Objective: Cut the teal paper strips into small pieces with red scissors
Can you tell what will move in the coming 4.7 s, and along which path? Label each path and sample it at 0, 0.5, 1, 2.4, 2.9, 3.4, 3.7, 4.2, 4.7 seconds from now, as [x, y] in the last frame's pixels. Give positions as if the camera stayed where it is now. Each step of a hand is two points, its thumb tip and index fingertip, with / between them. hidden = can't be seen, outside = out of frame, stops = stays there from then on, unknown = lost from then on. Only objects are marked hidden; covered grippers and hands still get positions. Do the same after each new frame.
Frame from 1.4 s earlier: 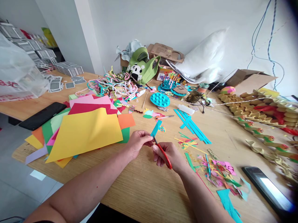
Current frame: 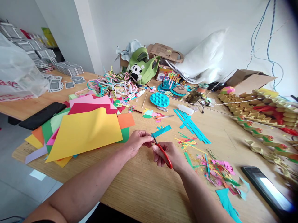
short teal paper strip: [162, 131] [164, 136] [165, 138] [163, 143] [162, 144] [164, 143] [157, 134] [160, 138] [160, 139]
left hand: [155, 138]/[153, 140] [154, 139]/[152, 139] [155, 140]/[153, 140] [154, 138]/[152, 138] [154, 137]/[152, 138] [154, 137]/[152, 138] [150, 131]/[148, 132] [154, 135]/[151, 136] [155, 136]/[152, 137]
right hand: [150, 147]/[156, 157] [151, 147]/[157, 158] [151, 147]/[156, 158] [150, 147]/[154, 156] [151, 147]/[155, 157] [151, 144]/[153, 156] [152, 155]/[156, 164] [155, 150]/[158, 159] [154, 149]/[158, 159]

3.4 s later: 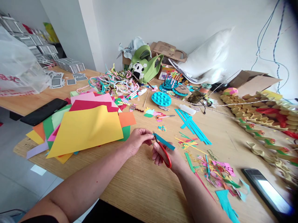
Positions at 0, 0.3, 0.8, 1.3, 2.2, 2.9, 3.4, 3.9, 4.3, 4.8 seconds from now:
red-handled scissors: [162, 149] [163, 153] [168, 152] stops
short teal paper strip: [165, 142] [159, 134] [161, 138] [161, 139] [161, 141] [159, 140] [158, 140] [157, 140] [156, 141] [155, 143]
left hand: [155, 136]/[153, 137] [151, 130]/[149, 131] [155, 134]/[152, 135] [156, 135]/[153, 136] [157, 140]/[155, 141] stops
right hand: [152, 143]/[154, 155] [153, 154]/[156, 164] [156, 149]/[159, 158] [155, 149]/[159, 158] [155, 150]/[159, 158] [154, 148]/[158, 157] stops

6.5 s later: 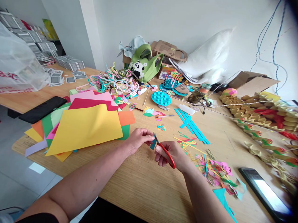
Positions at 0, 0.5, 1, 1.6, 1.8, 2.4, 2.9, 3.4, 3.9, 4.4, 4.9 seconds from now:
red-handled scissors: [165, 151] [165, 151] [164, 151] [164, 150] [164, 149] [164, 149] [165, 149] [169, 143] [173, 145] [169, 146] [172, 143]
short teal paper strip: [154, 143] [153, 143] [153, 143] [153, 143] [153, 143] [153, 144] [154, 145] [156, 148] [158, 168] stops
right hand: [153, 149]/[157, 156] [153, 149]/[157, 156] [153, 148]/[156, 155] [154, 148]/[155, 155] [153, 147]/[155, 155] [153, 147]/[157, 154] [155, 146]/[158, 154] [156, 144]/[160, 142] [161, 146]/[162, 148] [159, 140]/[160, 139] [159, 139]/[162, 138]

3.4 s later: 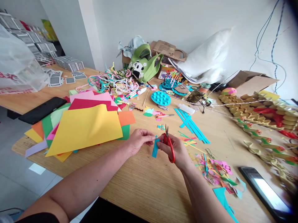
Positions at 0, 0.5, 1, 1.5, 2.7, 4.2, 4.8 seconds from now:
red-handled scissors: [169, 143] [173, 144] [168, 145] [172, 143] [163, 149] [163, 148] [171, 143]
short teal paper strip: [156, 147] [158, 168] stops
right hand: [156, 143]/[159, 142] [161, 145]/[162, 148] [159, 140]/[160, 139] [159, 138]/[162, 138] [152, 145]/[156, 154] [151, 144]/[158, 152] [157, 140]/[159, 140]

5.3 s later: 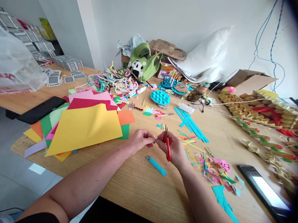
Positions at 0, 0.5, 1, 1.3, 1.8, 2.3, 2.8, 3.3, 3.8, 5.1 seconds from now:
red-handled scissors: [168, 143] [169, 142] [170, 142] [170, 142] [163, 148] stops
left hand: [156, 141]/[154, 141] [158, 140]/[155, 141] [158, 140]/[155, 141] [157, 140]/[155, 141] [154, 135]/[153, 134] stops
right hand: [155, 141]/[158, 140] [155, 140]/[159, 140] [155, 140]/[159, 139] [156, 138]/[160, 139] [152, 144]/[154, 151] [152, 144]/[154, 152] [151, 144]/[155, 153] [151, 145]/[157, 154] [150, 145]/[157, 154] [150, 143]/[155, 151]

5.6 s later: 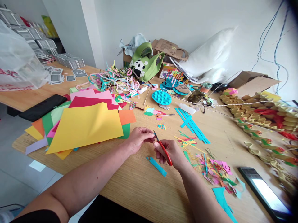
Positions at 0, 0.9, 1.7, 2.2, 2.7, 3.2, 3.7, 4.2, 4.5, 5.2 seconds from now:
red-handled scissors: [163, 148] [163, 148] [163, 148] [174, 139] [175, 139] [177, 139] [180, 138] [176, 139] [171, 140] [169, 140]
short teal paper strip: [158, 167] [158, 167] [158, 167] [158, 167] [158, 167] [159, 167] [167, 153] [160, 134] [158, 132] [155, 131]
left hand: [156, 135]/[154, 135] [156, 136]/[154, 135] [155, 135]/[154, 135] [144, 136]/[145, 137] [141, 132]/[143, 133] [153, 164]/[154, 160] [159, 154]/[155, 149] [159, 141]/[157, 140] [157, 138]/[155, 137] [157, 139]/[155, 137]
right hand: [151, 144]/[156, 152] [152, 144]/[157, 153] [151, 145]/[157, 152] [166, 130]/[166, 140] [169, 130]/[167, 139] [172, 130]/[169, 138] [176, 129]/[170, 136] [165, 134]/[165, 139] [160, 137]/[159, 140] [157, 138]/[159, 138]

